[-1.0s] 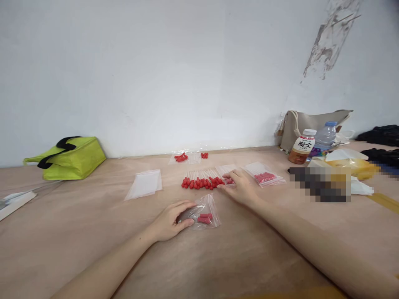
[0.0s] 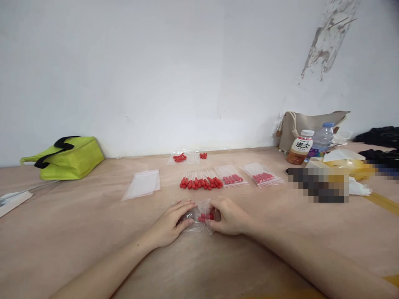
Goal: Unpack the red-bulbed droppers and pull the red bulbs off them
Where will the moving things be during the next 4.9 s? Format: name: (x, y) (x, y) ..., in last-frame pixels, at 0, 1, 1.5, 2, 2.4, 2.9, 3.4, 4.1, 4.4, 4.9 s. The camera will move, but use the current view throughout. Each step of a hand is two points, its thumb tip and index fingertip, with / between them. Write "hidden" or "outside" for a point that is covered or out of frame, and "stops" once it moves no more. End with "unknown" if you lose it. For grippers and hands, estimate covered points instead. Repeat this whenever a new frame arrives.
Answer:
clear zip bag: (193, 217) (189, 217) (183, 218) (183, 218) (181, 221) (152, 181) (144, 184) (136, 189) stops
clear zip bag: (230, 175) (230, 175) (230, 175) (230, 175) (231, 175) (232, 176) (234, 174) (232, 168) (202, 227) (194, 219)
bunch of red-bulbed droppers: (202, 217) (233, 188) (227, 174) (224, 178) stops
left hand: (193, 220)/(199, 205) (188, 219)/(195, 207) (201, 237)/(208, 214) (188, 209)/(192, 201) (175, 211)/(174, 201) (145, 183)/(139, 179) (154, 190)/(156, 182) (161, 193)/(163, 180) (179, 207)/(185, 196) (195, 227)/(199, 202)
right hand: (209, 220)/(212, 218) (239, 185)/(238, 183) (227, 176)/(228, 174) (230, 173)/(225, 171) (239, 176)/(243, 180) (239, 171)/(241, 178) (239, 165)/(239, 168) (240, 156)/(241, 161) (207, 194)/(211, 198) (205, 209)/(208, 198)

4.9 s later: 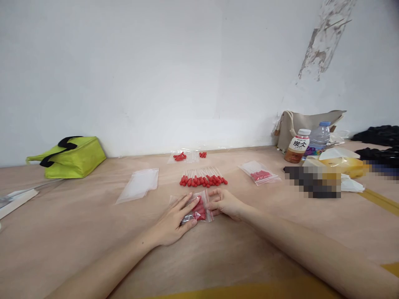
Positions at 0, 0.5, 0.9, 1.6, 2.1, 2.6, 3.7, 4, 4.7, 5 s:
bunch of red-bulbed droppers: hidden hidden hidden hidden hidden hidden hidden (200, 204) (207, 200) (212, 196)
left hand: (194, 222)/(198, 199) (200, 198)/(209, 194) (207, 201)/(209, 202) (201, 197)/(202, 200) (207, 206)/(203, 211) (201, 199)/(204, 200) (189, 217)/(194, 200) (190, 217)/(195, 199) (189, 217)/(194, 201) (187, 214)/(194, 200)
right hand: (204, 205)/(207, 195) (204, 206)/(210, 192) (201, 207)/(211, 194) (209, 206)/(202, 208) (210, 207)/(212, 211) (213, 212)/(210, 213) (203, 217)/(199, 201) (203, 212)/(203, 201) (211, 198)/(214, 192) (218, 189)/(219, 188)

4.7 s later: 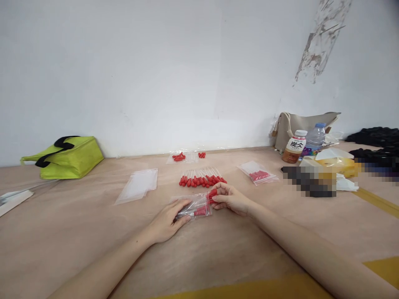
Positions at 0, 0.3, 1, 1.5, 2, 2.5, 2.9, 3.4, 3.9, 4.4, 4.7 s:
clear zip bag: (191, 208) (192, 207) hidden hidden hidden (192, 207) (191, 208) (194, 209) (196, 209) (195, 211) (190, 218)
bunch of red-bulbed droppers: (208, 199) (212, 196) (226, 174) (225, 176) (229, 177) (228, 177) (228, 177) (228, 177) (228, 177) (228, 177) hidden
bunch of red-bulbed droppers: (195, 213) (195, 212) (197, 211) (197, 211) (197, 211) (197, 211) (197, 212) (206, 212) (210, 210) (217, 203) (232, 180)
right hand: (211, 197)/(213, 192) (218, 188)/(218, 188) (232, 177)/(227, 174) (226, 182)/(222, 176) (226, 186)/(227, 174) (218, 201)/(217, 201) (205, 217)/(203, 213) (216, 218)/(215, 212) (215, 218)/(215, 209) (226, 206)/(224, 200) (240, 174)/(240, 175)

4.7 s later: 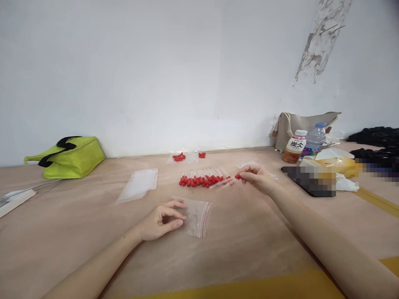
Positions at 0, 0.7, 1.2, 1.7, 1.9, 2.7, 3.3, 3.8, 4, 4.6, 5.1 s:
clear zip bag: (190, 217) (187, 217) (186, 218) (187, 217) (186, 217) (139, 188) (138, 185) (133, 190) stops
clear zip bag: (256, 169) (256, 169) (256, 169) (256, 169) (256, 169) (257, 171) (218, 188) (197, 211) (197, 213) (186, 216) (186, 216)
right hand: (240, 174)/(240, 175) (226, 176)/(225, 176) (226, 176)/(225, 175) (233, 175)/(230, 174) (240, 171)/(238, 170) (258, 172)/(266, 176) (228, 176)/(230, 172) (207, 202)/(209, 189) (212, 210)/(215, 194) (200, 210)/(211, 197) (204, 202)/(207, 198)

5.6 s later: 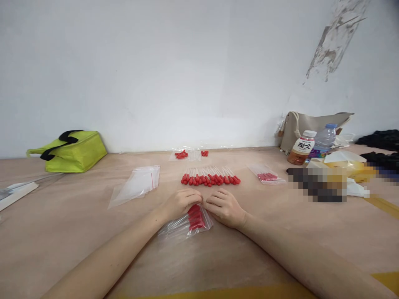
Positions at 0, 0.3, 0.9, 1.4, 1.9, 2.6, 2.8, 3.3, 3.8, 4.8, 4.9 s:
clear zip bag: (186, 222) (186, 226) (188, 227) (186, 237) (188, 231) (194, 215) (195, 214) (195, 217) (195, 216) (191, 219) (191, 219)
bunch of red-bulbed droppers: hidden hidden hidden hidden hidden hidden hidden (203, 211) (207, 207) (198, 193) (194, 200)
left hand: (198, 200)/(202, 204) (201, 204)/(202, 208) (198, 202)/(197, 211) (204, 215)/(205, 221) (198, 214)/(207, 204) (192, 226)/(198, 202) (192, 226)/(197, 203) (193, 226)/(198, 205) (194, 224)/(199, 206) (198, 185)/(203, 191) (199, 189)/(201, 193)
right hand: (207, 206)/(202, 208) (209, 208)/(206, 211) (209, 210)/(209, 213) (211, 219)/(206, 222) (213, 214)/(211, 219) (208, 220)/(205, 210) (206, 219)/(207, 207) (208, 220)/(208, 214) (208, 214)/(208, 209) (204, 204)/(200, 201) (202, 216)/(195, 209)

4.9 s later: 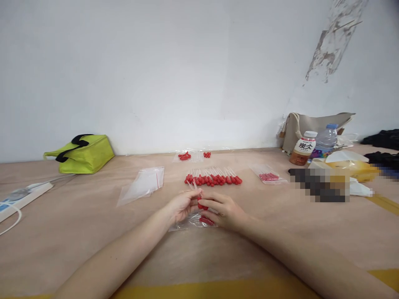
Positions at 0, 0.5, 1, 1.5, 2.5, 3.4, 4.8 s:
clear zip bag: (194, 219) (194, 219) (194, 219) (194, 219) (195, 213) (198, 214) (203, 217)
bunch of red-bulbed droppers: (198, 198) (180, 175) (180, 176) stops
bunch of red-bulbed droppers: (201, 220) (201, 220) (201, 220) (201, 220) (204, 215) (217, 211) (189, 169)
left hand: (201, 189)/(204, 192) (187, 173)/(183, 174) unknown
right hand: (205, 213)/(199, 207) (220, 195)/(219, 196) (219, 200)/(217, 202) (219, 208)/(217, 208) (213, 221)/(209, 214) (223, 217)/(223, 211) (220, 215)/(213, 210)

